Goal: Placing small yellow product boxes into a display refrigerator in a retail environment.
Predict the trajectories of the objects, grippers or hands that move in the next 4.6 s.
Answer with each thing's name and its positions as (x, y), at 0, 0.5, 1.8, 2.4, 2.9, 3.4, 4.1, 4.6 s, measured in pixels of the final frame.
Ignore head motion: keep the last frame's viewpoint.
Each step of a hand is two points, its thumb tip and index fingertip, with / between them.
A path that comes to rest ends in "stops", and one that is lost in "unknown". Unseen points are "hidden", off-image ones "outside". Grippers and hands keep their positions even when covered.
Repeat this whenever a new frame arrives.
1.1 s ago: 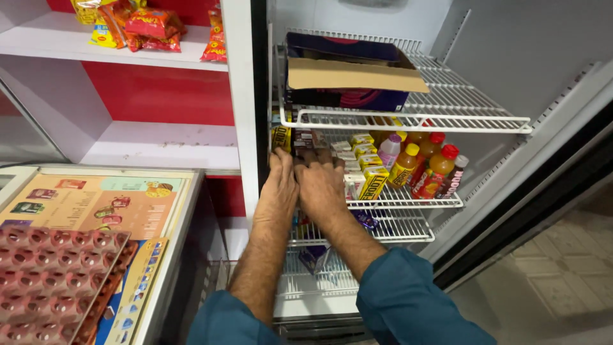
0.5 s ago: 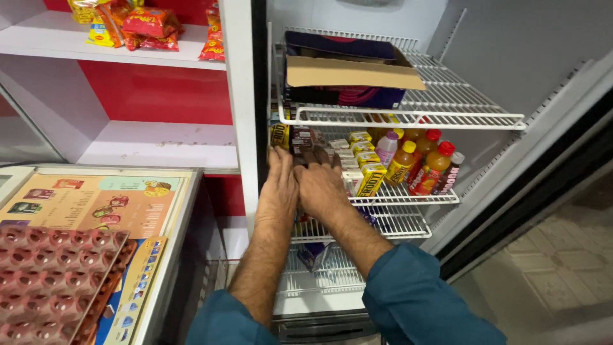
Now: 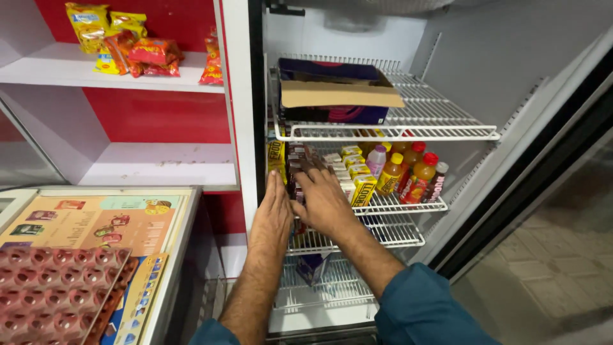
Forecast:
black-framed glass refrigerator door: (541, 244) (541, 244) (541, 244) (541, 244) (541, 244) (541, 244) outside (386, 296)
left hand: (286, 222)/(284, 189) (289, 213)/(287, 183) (288, 211)/(283, 179) (288, 209)/(284, 176) (286, 219)/(280, 186) (282, 239)/(280, 201) (229, 278)/(227, 241) (189, 281)/(187, 236)
right hand: (293, 204)/(296, 173) (301, 199)/(302, 172) (298, 216)/(301, 184) (296, 212)/(298, 179) (297, 226)/(300, 190) (295, 247)/(299, 208) (231, 287)/(236, 243) (227, 286)/(225, 255)

